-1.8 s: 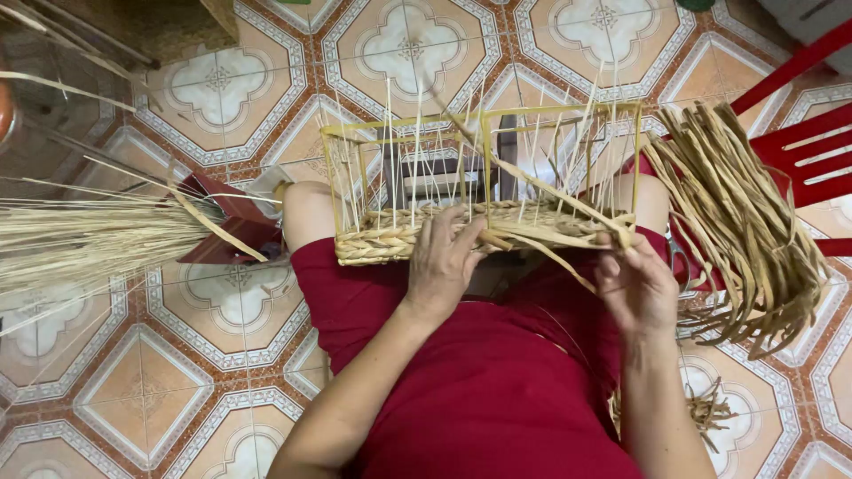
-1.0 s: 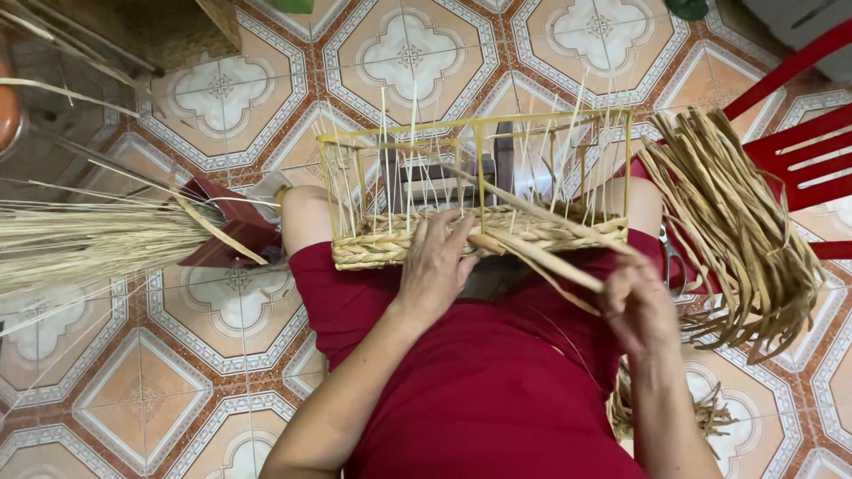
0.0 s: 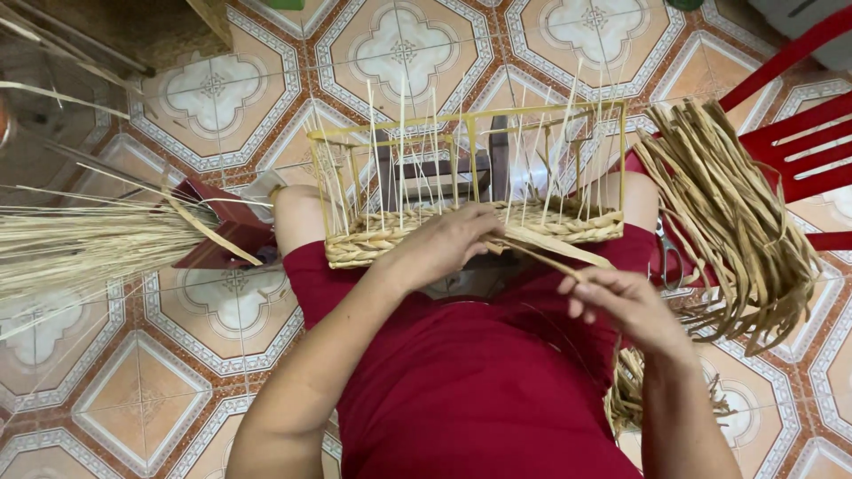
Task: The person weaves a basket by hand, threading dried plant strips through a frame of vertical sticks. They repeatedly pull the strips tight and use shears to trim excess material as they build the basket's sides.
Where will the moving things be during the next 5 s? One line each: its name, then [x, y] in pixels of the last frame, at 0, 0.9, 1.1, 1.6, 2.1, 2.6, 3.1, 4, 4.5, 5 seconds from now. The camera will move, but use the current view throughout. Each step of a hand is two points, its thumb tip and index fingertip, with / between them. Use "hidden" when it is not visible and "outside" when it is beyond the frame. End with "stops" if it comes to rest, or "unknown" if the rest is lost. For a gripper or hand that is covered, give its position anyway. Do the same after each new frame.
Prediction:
dried plant strip: hidden hidden hidden hidden hidden [722, 162] [705, 188] [654, 268] [639, 265] [639, 253]
left hand: [488, 251]/[499, 235] [503, 217]/[498, 211] [506, 224]/[520, 208] [499, 218]/[500, 214] [497, 215]/[497, 212] [489, 218]/[490, 208] [499, 272]/[492, 229] [497, 230]/[493, 217] [488, 250]/[487, 248] [498, 219]/[495, 214]
right hand: [584, 290]/[568, 286] [528, 224]/[520, 222] [557, 220]/[565, 186] [596, 239]/[596, 232] [686, 209]/[685, 207] [725, 165]/[729, 160] unknown

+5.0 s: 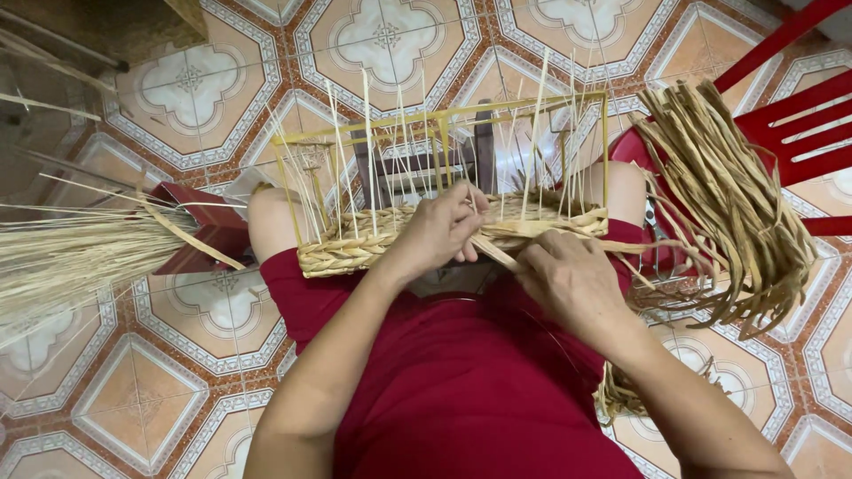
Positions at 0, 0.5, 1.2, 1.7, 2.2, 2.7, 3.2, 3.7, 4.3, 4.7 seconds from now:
left hand: [482, 217]/[479, 212] [485, 223]/[486, 221] [504, 221]/[506, 218] [478, 218]/[481, 206] [525, 235]/[517, 226] [504, 227]/[504, 219] [523, 218]/[520, 217] [499, 203]/[502, 198] [549, 228]/[542, 218] [522, 222]/[525, 212]
right hand: [521, 273]/[530, 260] [517, 218]/[524, 212] [576, 231]/[578, 197] [590, 248]/[597, 236] [575, 226]/[580, 214] [541, 183]/[543, 180] [593, 232]/[591, 202] [608, 243]/[621, 232] [588, 233]/[589, 219] [538, 217]/[544, 191]

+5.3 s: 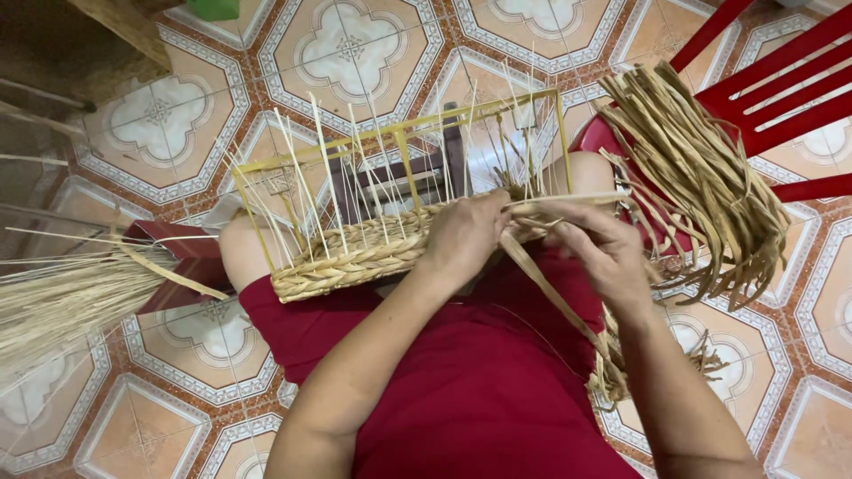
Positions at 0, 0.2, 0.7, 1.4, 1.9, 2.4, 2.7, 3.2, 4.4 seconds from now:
left hand: [511, 215]/[502, 211] [511, 219]/[514, 209] [481, 214]/[479, 198] [516, 211]/[503, 211] [510, 208]/[505, 205] [523, 217]/[529, 208] [509, 199]/[512, 190] [529, 225]/[528, 206] [533, 212]/[534, 208]
right hand: [558, 228]/[545, 204] [552, 251]/[570, 209] [569, 234]/[573, 218] [541, 219]/[538, 207] [587, 186]/[573, 183] [592, 218]/[587, 207] [590, 223]/[592, 226] [572, 247]/[561, 226] [582, 220]/[577, 203]

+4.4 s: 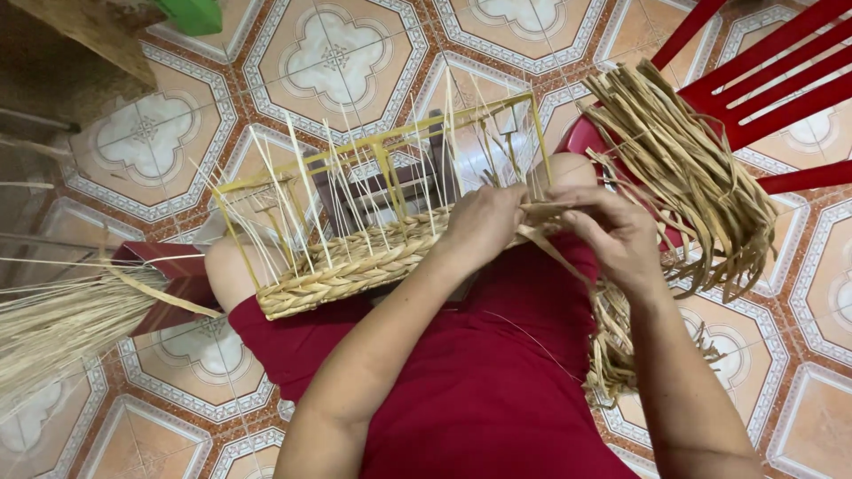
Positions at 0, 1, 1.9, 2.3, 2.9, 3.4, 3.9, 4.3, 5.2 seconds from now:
left hand: [520, 212]/[521, 208] [537, 235]/[539, 213] [532, 202]/[526, 204] [537, 200]/[541, 197] [533, 211]/[533, 176] [556, 203]/[542, 198] [545, 200]/[542, 198] [529, 182]/[537, 183] [523, 222]/[534, 205]
right hand: [567, 217]/[562, 201] [578, 252]/[578, 235] [598, 179]/[588, 180] [579, 208]/[580, 212] [571, 250]/[577, 219] [578, 191]/[577, 179] [544, 187]/[539, 161] [562, 181]/[550, 171] [660, 202]/[638, 202]

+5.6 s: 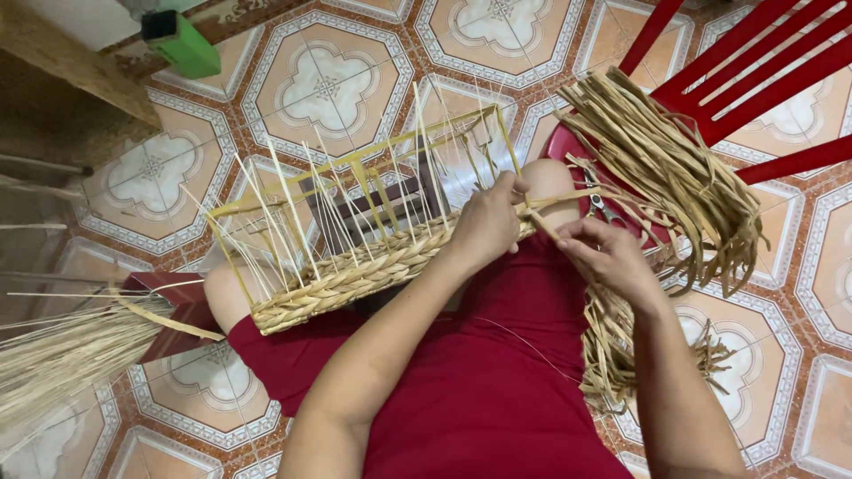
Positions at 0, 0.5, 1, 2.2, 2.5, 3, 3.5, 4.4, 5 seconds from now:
woven basket with yellow wire frame: [373, 222] [367, 225] [326, 200] [377, 288] [378, 285] [375, 274] [369, 281] stops
left hand: [508, 204]/[520, 185] [535, 194]/[520, 178] [450, 129]/[439, 114] [319, 381]/[304, 375] [309, 370]/[308, 351] [293, 359]/[294, 350] [300, 357]/[315, 333] [327, 361]/[324, 350] [337, 341]/[333, 330]
right hand: [566, 241]/[562, 239] [530, 193]/[530, 183] [565, 228]/[557, 211] [520, 328]/[508, 331] [375, 379]/[348, 363] [349, 323]/[347, 325] [393, 342]/[381, 307] [361, 339]/[330, 311] [352, 374]/[351, 354]

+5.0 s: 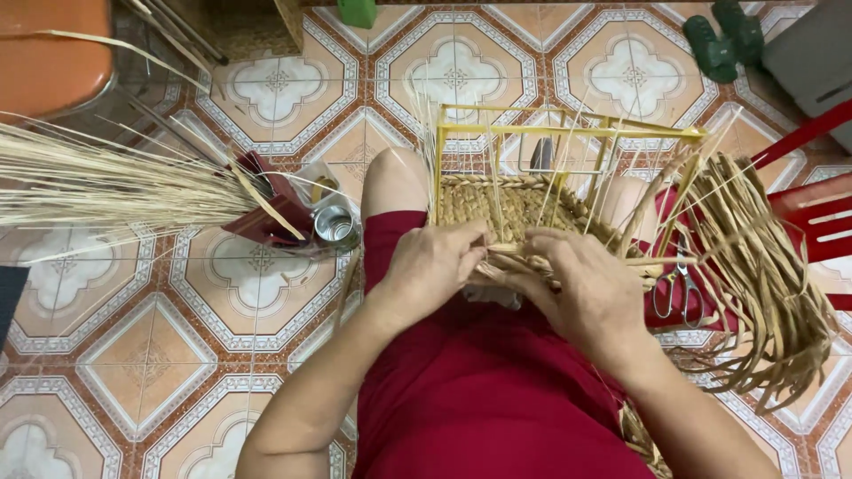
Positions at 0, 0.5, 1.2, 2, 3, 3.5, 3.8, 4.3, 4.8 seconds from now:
left hand: [485, 249]/[483, 239] [461, 241]/[455, 225] [490, 239]/[483, 229] [502, 253]/[498, 245] [498, 236]/[504, 225] [522, 256]/[524, 231] [519, 252]/[512, 246] [514, 243]/[516, 243] [538, 252]/[544, 248]
right hand: [510, 273]/[528, 252] [537, 291]/[544, 277] [578, 390]/[555, 333] [557, 284]/[543, 258] [575, 273]/[587, 265] [540, 280]/[546, 270] [583, 276]/[589, 259] [571, 249]/[562, 246] [572, 275]/[597, 269]

